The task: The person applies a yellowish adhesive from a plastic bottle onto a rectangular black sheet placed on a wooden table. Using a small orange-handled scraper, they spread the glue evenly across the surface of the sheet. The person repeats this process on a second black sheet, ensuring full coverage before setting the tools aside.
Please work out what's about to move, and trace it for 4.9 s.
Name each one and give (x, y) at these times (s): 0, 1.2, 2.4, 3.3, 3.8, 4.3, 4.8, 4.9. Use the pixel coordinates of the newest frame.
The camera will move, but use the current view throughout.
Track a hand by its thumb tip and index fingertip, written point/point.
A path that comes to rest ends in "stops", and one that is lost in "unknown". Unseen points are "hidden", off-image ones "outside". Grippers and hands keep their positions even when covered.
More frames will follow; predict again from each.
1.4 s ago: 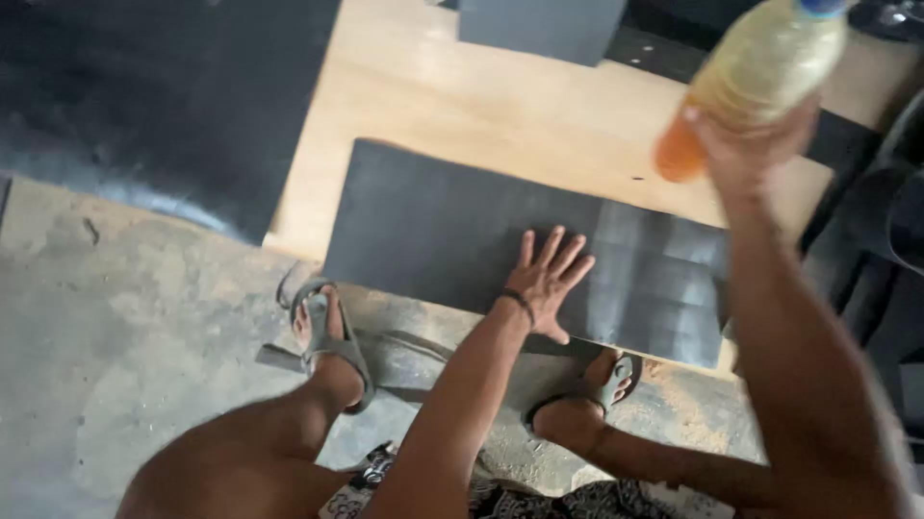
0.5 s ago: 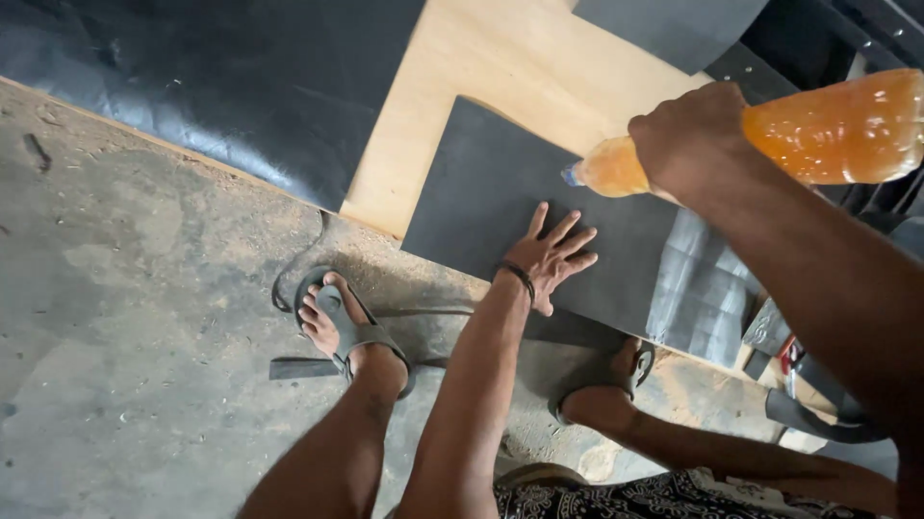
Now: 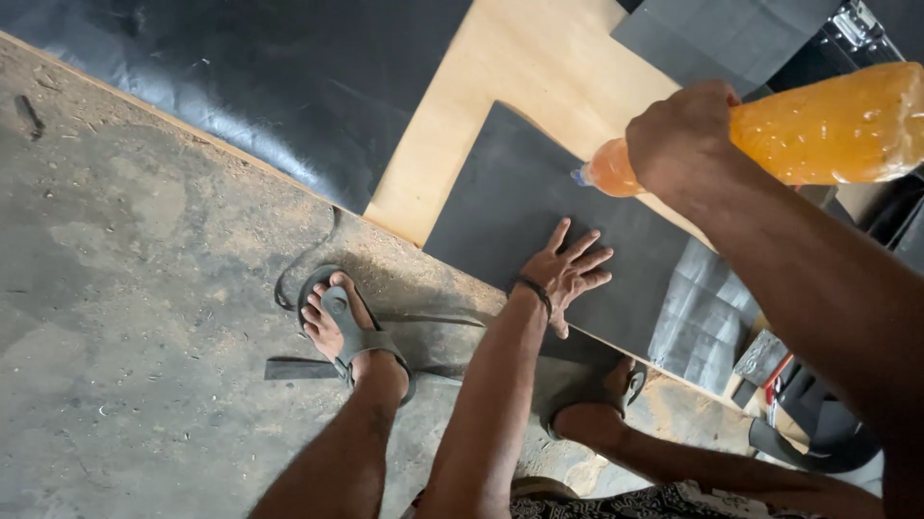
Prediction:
plastic bottle of yellow-orange glue: (758, 137) (765, 79) (773, 82) stops
orange-handled scraper: (762, 358) hidden (711, 319) (541, 110) (538, 104) (527, 78) (543, 68) (537, 84)
left hand: (557, 337)/(606, 273) (564, 325)/(602, 270) (536, 314)/(581, 254) (574, 301)/(603, 232) (580, 301)/(614, 227) (586, 301)/(617, 224) (603, 298)/(618, 228) (611, 289)/(614, 228)
right hand: (681, 159)/(684, 145) (703, 98)/(801, 99) (707, 323)/(721, 331) (558, 130)/(549, 120) (559, 123)/(554, 115) (546, 100)/(547, 92) (571, 90)/(568, 82) (561, 93)/(570, 99)

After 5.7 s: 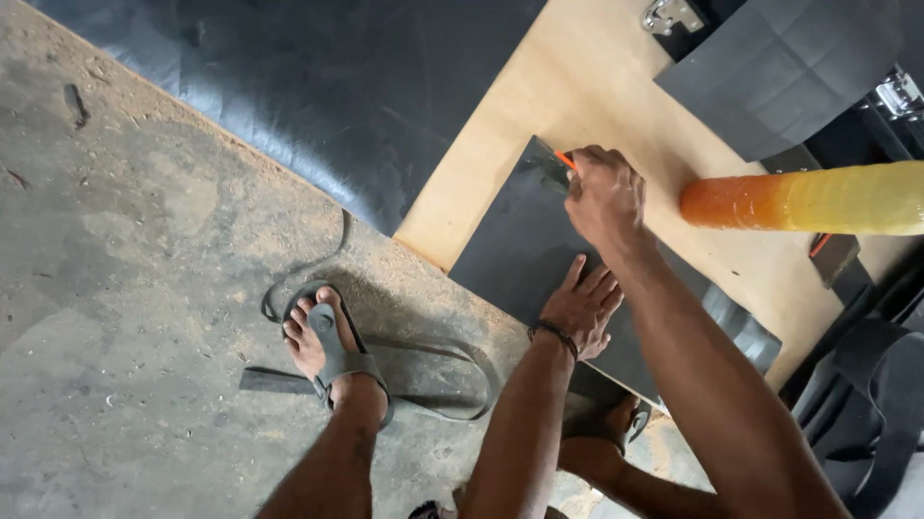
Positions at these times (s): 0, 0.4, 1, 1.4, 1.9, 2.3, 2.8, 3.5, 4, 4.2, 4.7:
orange-handled scraper: (559, 160) (558, 154) (544, 172) (540, 179) (535, 174) (530, 191) (516, 210) (485, 255) (551, 199) (617, 151) (607, 146)
left hand: (603, 336)/(618, 286) (606, 338)/(622, 286) (604, 326)/(617, 274) (609, 319)/(615, 273) (581, 350)/(595, 288) (584, 353)/(596, 284) (561, 319)/(584, 271) (523, 253)/(543, 244) (574, 343)/(582, 281) (577, 341)/(591, 275) (575, 335)/(592, 268)
right hand: (574, 179)/(573, 170) (572, 168)/(574, 161) (563, 188)/(561, 180) (558, 193)/(555, 182) (554, 190)/(552, 172) (548, 208)/(543, 196) (536, 226)/(536, 226) (513, 251)/(518, 254) (557, 211)/(576, 211) (622, 166)/(631, 149) (621, 161)/(618, 154)

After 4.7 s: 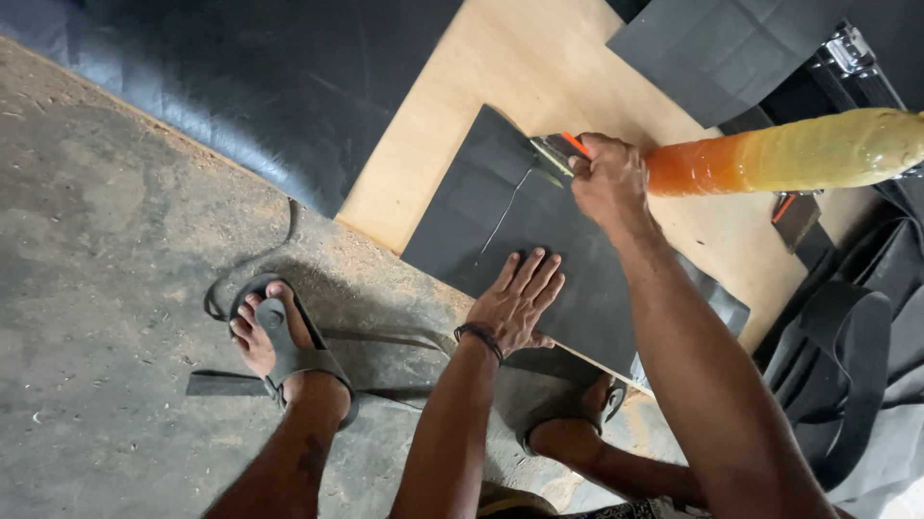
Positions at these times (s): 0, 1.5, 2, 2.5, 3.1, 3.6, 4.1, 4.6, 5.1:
orange-handled scraper: (563, 150) (484, 263) (459, 308) (587, 212) (582, 195) (560, 236) (537, 283) (511, 325) (576, 302)
left hand: (544, 344)/(557, 276) (418, 287)/(411, 240) (414, 281)/(407, 245) (403, 285)/(411, 247) (407, 285)/(409, 245) (400, 285)/(405, 243) (401, 286)/(404, 250) (399, 283)/(404, 247) (391, 293)/(402, 254)
right hand: (578, 165)/(575, 158) (503, 277)/(506, 275) (479, 324)/(480, 325) (599, 230)/(602, 229) (597, 209)/(594, 201) (572, 253)/(571, 252) (551, 296)/(547, 296) (528, 335)/(518, 330) (593, 316)/(584, 309)

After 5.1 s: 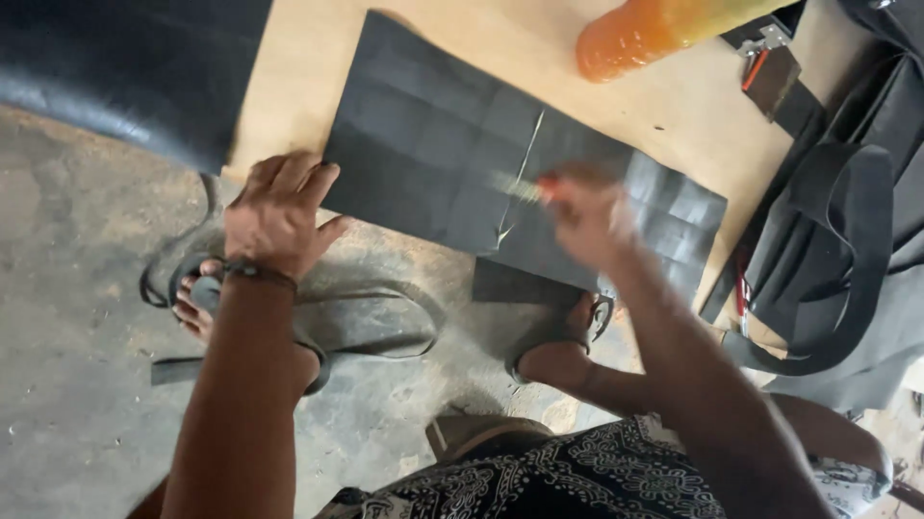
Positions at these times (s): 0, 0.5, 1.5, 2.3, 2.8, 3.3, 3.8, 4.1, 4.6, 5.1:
orange-handled scraper: (534, 187) (574, 102) (553, 138) (549, 127) (555, 116) (547, 124) (550, 125) (547, 116) (547, 128) (533, 160)
left hand: (340, 217)/(333, 169) (343, 217)/(333, 168) (356, 213)/(330, 176) (438, 253)/(459, 212) (443, 252)/(456, 210) (445, 252)/(458, 207) (448, 253)/(462, 210) (448, 248)/(461, 205) (448, 245)/(459, 199) (456, 248)/(461, 199)
right hand: (556, 200)/(544, 193) (590, 116)/(582, 108) (579, 154)/(560, 138) (569, 146)/(555, 130) (571, 129)/(559, 116) (568, 144)/(556, 138) (568, 137)/(561, 133) (564, 129)/(550, 115) (563, 140)/(562, 140) (550, 176)/(548, 178)

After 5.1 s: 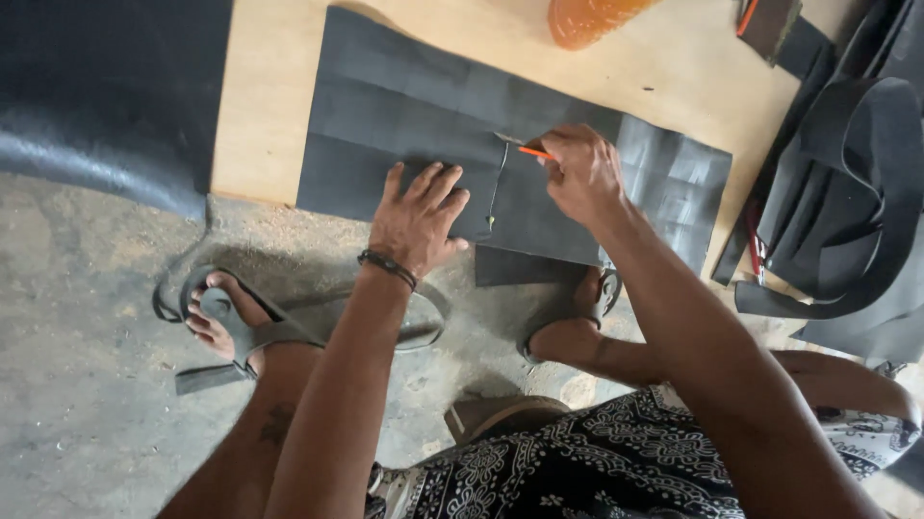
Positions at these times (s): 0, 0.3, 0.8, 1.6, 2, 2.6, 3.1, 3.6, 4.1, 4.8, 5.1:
orange-handled scraper: (528, 146) (522, 191) (511, 243) (591, 146) (602, 103) (592, 131) (569, 220) (559, 228) (575, 262) (627, 113) (626, 112)
right hand: (547, 160)/(545, 162) (543, 202)/(539, 207) (529, 250)/(518, 242) (603, 154)/(601, 157) (626, 113)/(613, 111) (615, 145)/(596, 137) (586, 230)/(575, 224) (578, 233)/(568, 234) (589, 260)/(575, 252) (656, 125)/(634, 114) (650, 125)/(635, 119)

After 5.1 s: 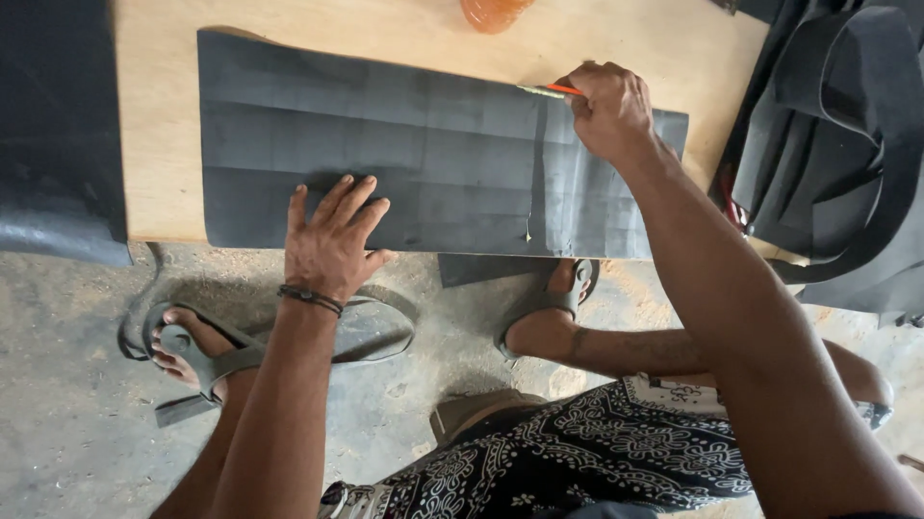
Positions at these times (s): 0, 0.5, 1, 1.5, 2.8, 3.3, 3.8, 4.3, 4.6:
orange-handled scraper: (556, 89) (548, 148) (536, 233) (529, 247) (454, 146) (421, 161) (610, 184) (636, 210) (662, 226)
left hand: (383, 252)/(378, 203) (385, 253)/(381, 201) (379, 252)/(377, 201) (372, 252)/(371, 201) (367, 254)/(363, 205) (361, 261)/(355, 214) (358, 262)/(358, 213) (357, 259)/(357, 209) (346, 258)/(347, 208)
right hand: (585, 99)/(566, 96) (564, 156)/(566, 162) (543, 251)/(542, 235) (543, 254)/(539, 252) (484, 151)/(471, 155) (427, 201)/(427, 176) (630, 206)/(598, 192) (641, 227)/(623, 205) (653, 251)/(633, 239)

